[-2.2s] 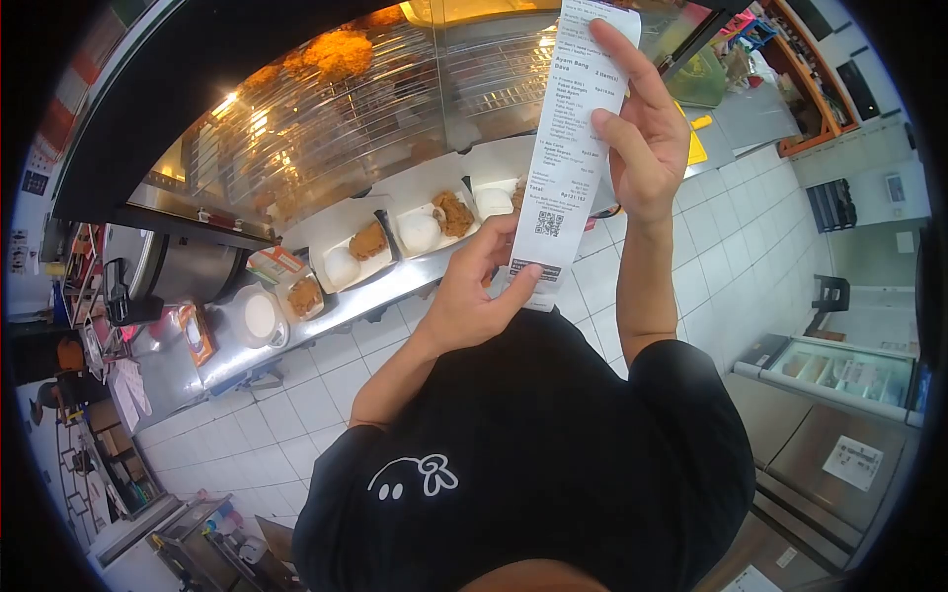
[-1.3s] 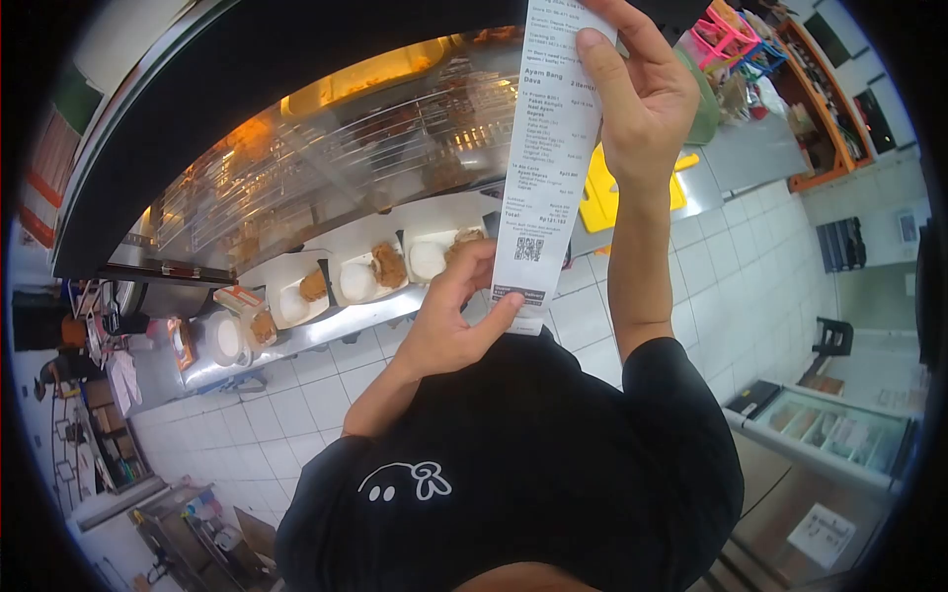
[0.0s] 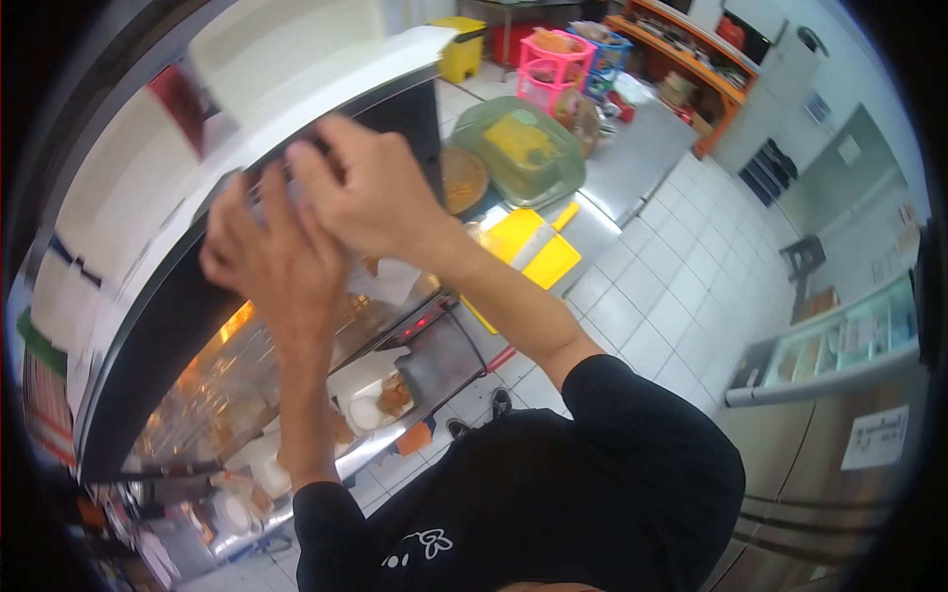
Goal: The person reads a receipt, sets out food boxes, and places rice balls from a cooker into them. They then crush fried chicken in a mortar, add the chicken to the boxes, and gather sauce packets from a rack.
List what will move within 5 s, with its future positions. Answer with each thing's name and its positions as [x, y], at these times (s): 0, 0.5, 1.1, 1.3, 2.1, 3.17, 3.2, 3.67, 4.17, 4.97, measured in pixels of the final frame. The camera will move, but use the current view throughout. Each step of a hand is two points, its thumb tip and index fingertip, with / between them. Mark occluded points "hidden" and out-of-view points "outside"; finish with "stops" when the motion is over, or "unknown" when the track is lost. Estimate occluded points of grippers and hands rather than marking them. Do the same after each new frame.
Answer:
left hand: [317, 196]/[277, 160] [284, 173]/[242, 171] [265, 183]/[225, 205] [326, 163]/[282, 192] [508, 208]/[499, 209] [403, 310]/[400, 316] [403, 310]/[400, 317] [405, 331]/[405, 337] [413, 270]/[392, 273] [554, 43]/[541, 24]
right hand: [311, 149]/[315, 141] [549, 276]/[536, 270] [617, 247]/[612, 247] [627, 217]/[625, 218] [607, 179]/[618, 186] [617, 194]/[618, 198] [617, 194]/[618, 198] [617, 193]/[619, 198] [616, 196]/[615, 198] [629, 153]/[630, 154]

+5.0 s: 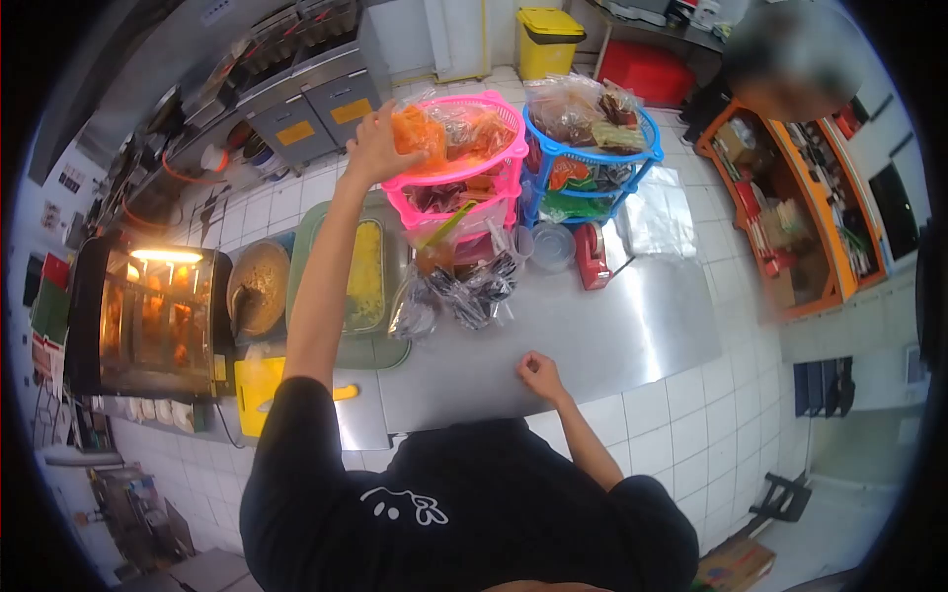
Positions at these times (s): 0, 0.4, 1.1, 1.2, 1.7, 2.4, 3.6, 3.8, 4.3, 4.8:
bunch of orange sauce packets: [418, 136] [416, 139] [414, 143] [412, 142] [363, 139] [395, 148] [339, 234] [339, 232] [344, 232] [353, 171]
left hand: [414, 144]/[394, 100] [403, 141]/[381, 103] [403, 154]/[393, 126] [405, 159]/[394, 135] [343, 125]/[357, 115] [367, 132]/[380, 125] [324, 227]/[328, 212] [324, 226]/[329, 211] [331, 226]/[334, 212] [344, 163]/[351, 155]
right hand: [521, 363]/[525, 364] [533, 347]/[533, 348] [432, 151]/[449, 143] [434, 151]/[451, 145] [451, 136]/[464, 138] [459, 119]/[457, 113] [403, 156]/[422, 118] [404, 155]/[425, 124] [404, 160]/[422, 128] [414, 126]/[424, 119]

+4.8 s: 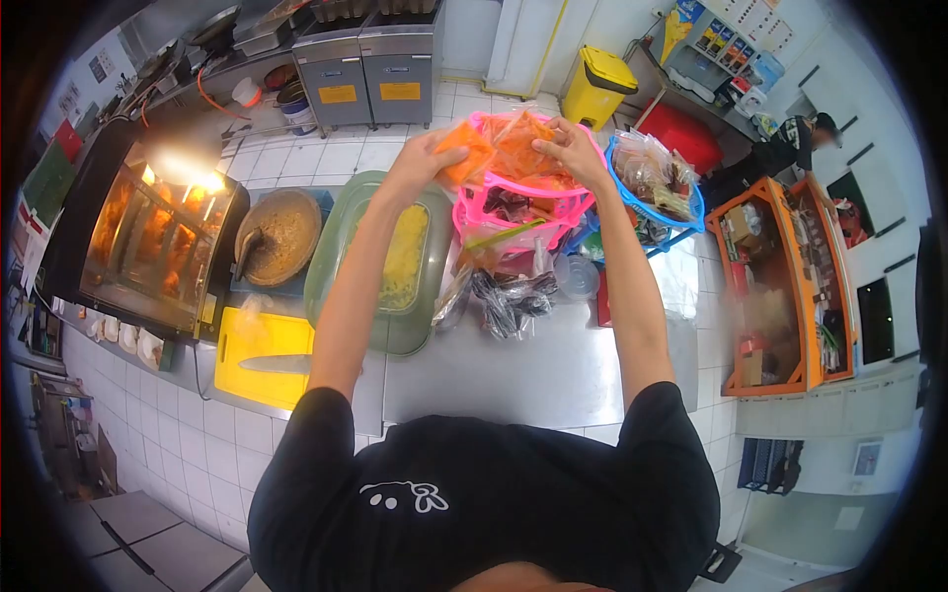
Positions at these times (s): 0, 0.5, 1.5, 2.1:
bunch of orange sauce packets: [464, 154] [496, 144] [505, 147] [506, 144]
left hand: [466, 144]/[469, 138] [498, 139]/[497, 138] [491, 131]/[492, 132] [479, 126]/[488, 123]
right hand: [533, 136]/[540, 133] [524, 157]/[534, 130] [534, 170]/[548, 169] [532, 166]/[531, 156]

